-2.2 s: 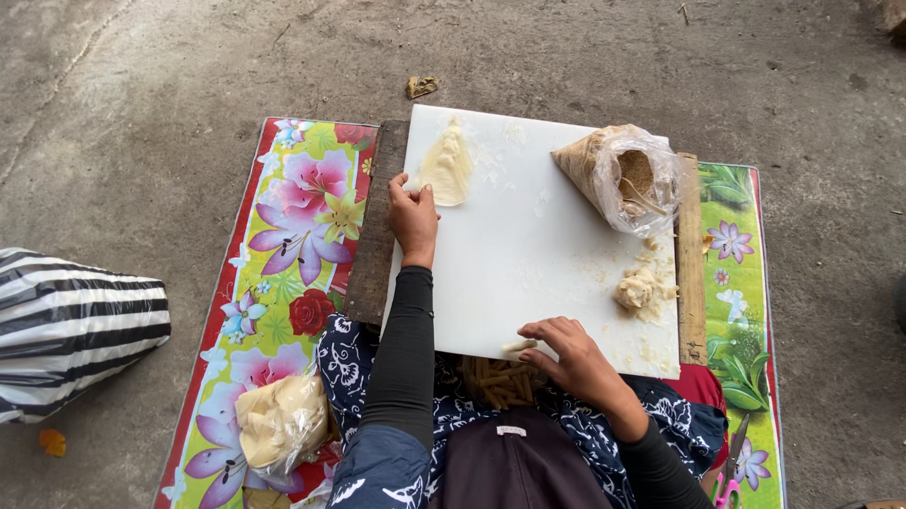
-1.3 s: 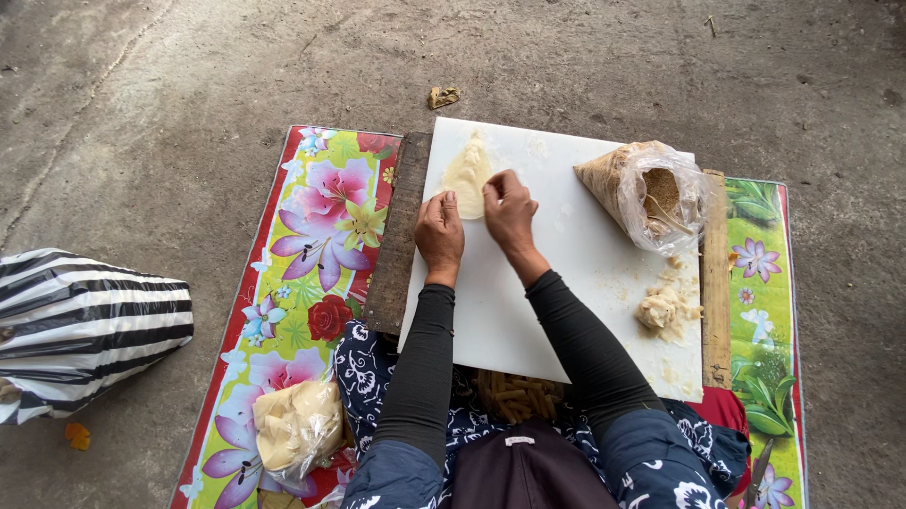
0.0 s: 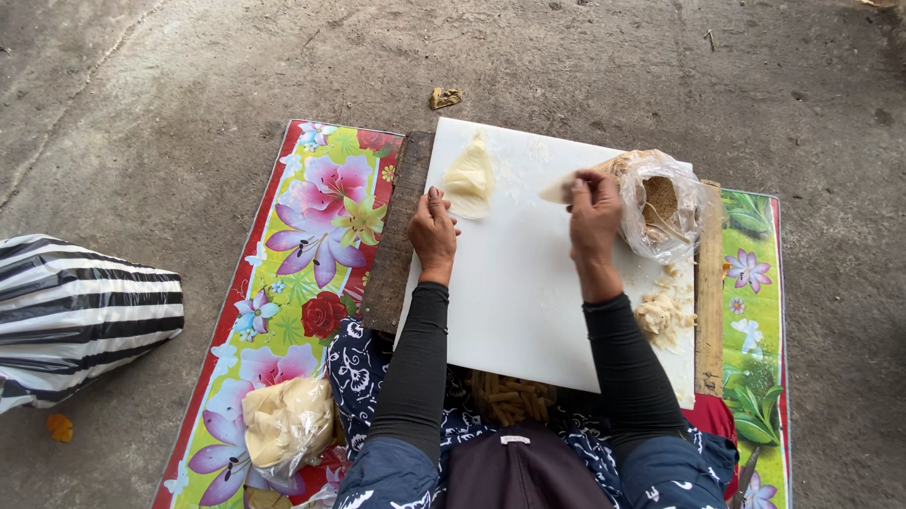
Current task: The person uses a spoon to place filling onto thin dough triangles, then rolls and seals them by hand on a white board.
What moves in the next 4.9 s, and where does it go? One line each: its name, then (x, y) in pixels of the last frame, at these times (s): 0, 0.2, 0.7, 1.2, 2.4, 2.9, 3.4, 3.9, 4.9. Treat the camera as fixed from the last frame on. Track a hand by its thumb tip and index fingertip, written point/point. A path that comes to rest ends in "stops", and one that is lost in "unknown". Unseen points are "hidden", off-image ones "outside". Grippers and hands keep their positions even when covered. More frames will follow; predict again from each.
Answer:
thin dough triangle: (562, 189) (573, 200) (527, 284) stops
small plastic spoon: (661, 222) (661, 222) (661, 222) (668, 215) hidden (676, 195) (677, 211) (614, 256) (541, 295)
left hand: (434, 190)/(444, 193) (448, 195)/(453, 196) (467, 196)/(462, 162) (510, 297)/(491, 289) (510, 301)/(502, 299) (507, 297)/(500, 294) (506, 296)/(500, 293) stops
right hand: (578, 180)/(574, 177) (563, 209)/(562, 209) (533, 310)/(521, 298) (687, 226)/(696, 222) (676, 186)/(677, 174) (697, 211)/(697, 213) (707, 216)/(703, 219) (644, 265)/(637, 263) (576, 310)/(562, 298)

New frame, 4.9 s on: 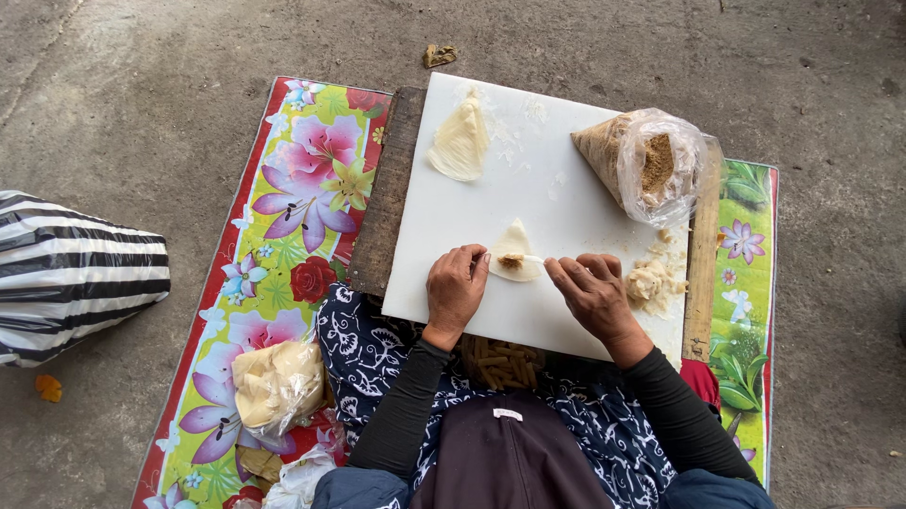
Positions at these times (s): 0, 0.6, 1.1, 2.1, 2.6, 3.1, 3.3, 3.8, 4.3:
small plastic spoon: (528, 259) (545, 248) (661, 201) stops
left hand: (487, 255)/(481, 252) (483, 255)/(482, 248) (489, 259)/(486, 251) (500, 264)/(497, 251) (500, 274)/(497, 260) (504, 269)/(499, 257) (506, 274)/(499, 258) (504, 248)/(500, 242) (499, 254)/(503, 246)
right hand: (562, 275)/(549, 262) (576, 265)/(574, 257) (703, 202)/(722, 190) (515, 270)/(516, 259) (514, 283)/(510, 263) (513, 276)/(512, 262) (514, 271)/(514, 261) (519, 254)/(519, 248) (512, 265)/(514, 255)

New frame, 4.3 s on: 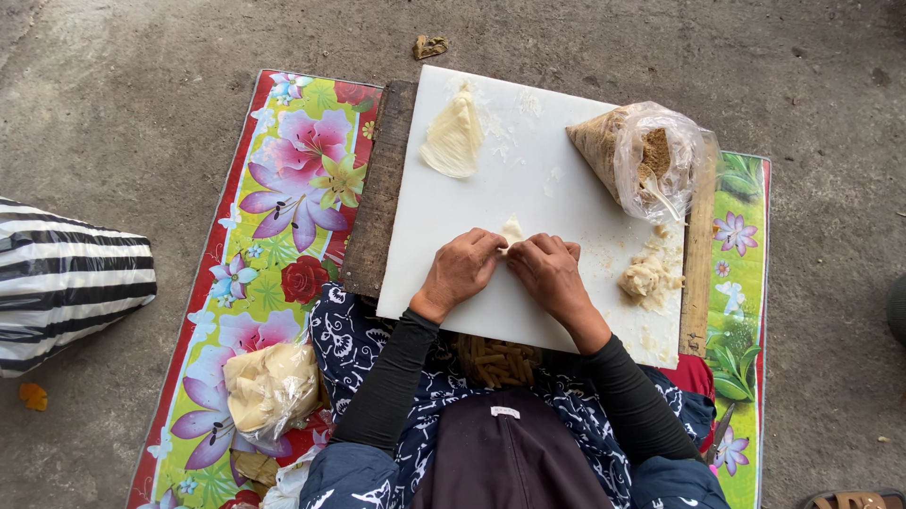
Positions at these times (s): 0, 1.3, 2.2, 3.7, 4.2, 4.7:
thin dough triangle: (508, 239) (510, 229) (501, 211) hidden hidden hidden
thin dough triangle: (452, 137) (452, 137) (452, 137) (456, 137) (524, 199) (513, 257)
small plastic spoon: (660, 198) (660, 198) (660, 198) hidden (664, 194) (672, 170)
left hand: (498, 253)/(501, 245) (507, 238)/(498, 236) (483, 218)/(482, 213) (441, 152)/(432, 154) (514, 192)/(502, 172) (489, 257)/(483, 249)
right hand: (511, 264)/(513, 254) (513, 242)/(516, 236) (492, 231)/(518, 191) (546, 331)/(547, 312) (678, 211)/(690, 206) (685, 186)/(689, 186)

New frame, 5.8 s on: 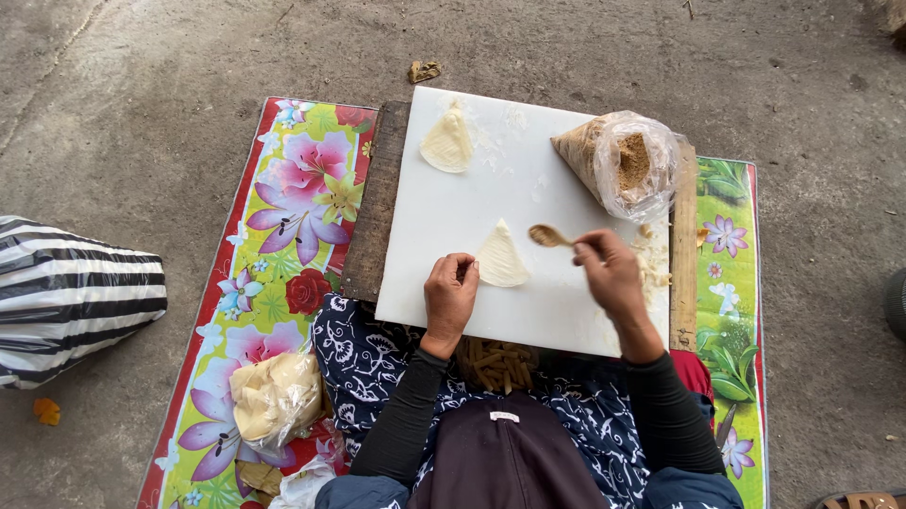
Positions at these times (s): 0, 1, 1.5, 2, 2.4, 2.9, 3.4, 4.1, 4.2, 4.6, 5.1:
small plastic spoon: (559, 239) (513, 262) (513, 264) (624, 213) (635, 187) stops
left hand: (476, 262)/(472, 261) (474, 263)/(472, 260) (472, 261)/(470, 253) (473, 262)/(472, 254) (478, 262)/(474, 253) (488, 267)/(485, 255) (490, 271)/(489, 261) (491, 272)/(492, 261) (492, 277)/(492, 262) (495, 274)/(492, 262) (495, 256)/(491, 251)
right hand: (580, 248)/(578, 245) (537, 267)/(533, 263) (538, 269)/(530, 267) (646, 227)/(645, 228) (645, 193)/(662, 186) (521, 269)/(516, 263) (511, 269)/(510, 262) (500, 277)/(496, 264) (501, 285)/(499, 267) (504, 281)/(501, 265) (507, 256)/(507, 252)

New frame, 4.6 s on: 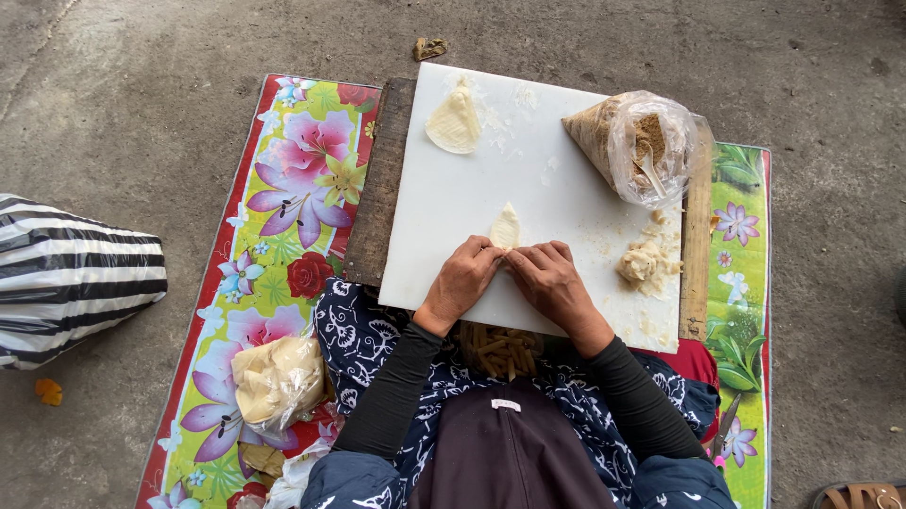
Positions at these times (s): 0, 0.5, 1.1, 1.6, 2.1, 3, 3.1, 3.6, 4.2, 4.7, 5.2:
thin dough triangle: (504, 235) (506, 229) (504, 227) (504, 229) (505, 227) (502, 223) (503, 220) (504, 217) (503, 241) (502, 224) (505, 264)
left hand: (502, 262)/(499, 250) (502, 244)/(498, 239) (498, 255)/(496, 240) (499, 247)/(491, 245) (498, 239)/(490, 236) (498, 230)/(491, 226) (496, 228)/(489, 225) (498, 227)/(494, 221) (496, 239)/(494, 226) (481, 228)/(480, 215) (448, 179)/(434, 166)
right hand: (512, 269)/(509, 253) (514, 244)/(515, 240) (504, 255)/(509, 247) (506, 254)/(509, 250) (509, 247)/(510, 242) (508, 234)/(511, 221) (511, 232)/(511, 227) (515, 226)/(512, 218) (500, 266)/(515, 232) (503, 243)/(516, 198) (516, 273)/(521, 269)

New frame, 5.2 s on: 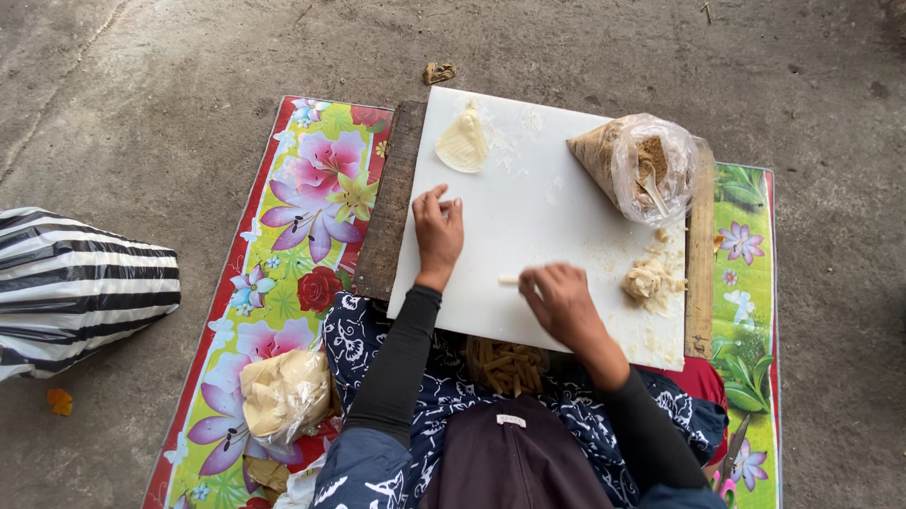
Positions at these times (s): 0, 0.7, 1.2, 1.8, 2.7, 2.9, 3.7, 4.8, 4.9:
thin dough triangle: (463, 141) (463, 141) (469, 145) (534, 208) (502, 267) stops
small plastic spoon: (653, 194) (653, 194) (653, 194) (655, 197) (658, 197) (654, 190) (538, 265) (584, 237) (640, 210)
left hand: (456, 199)/(443, 187) (446, 158)/(437, 157) (451, 151)/(446, 153) (510, 208)/(504, 199) (484, 269)/(481, 265) stops
right hand: (521, 290)/(527, 287) (548, 346)/(550, 332) (623, 301)/(628, 294) (661, 205)/(675, 206) (678, 203)/(676, 205) (671, 206)/(671, 207) (561, 274)/(559, 268) (611, 258)/(612, 253) (662, 233)/(665, 230)

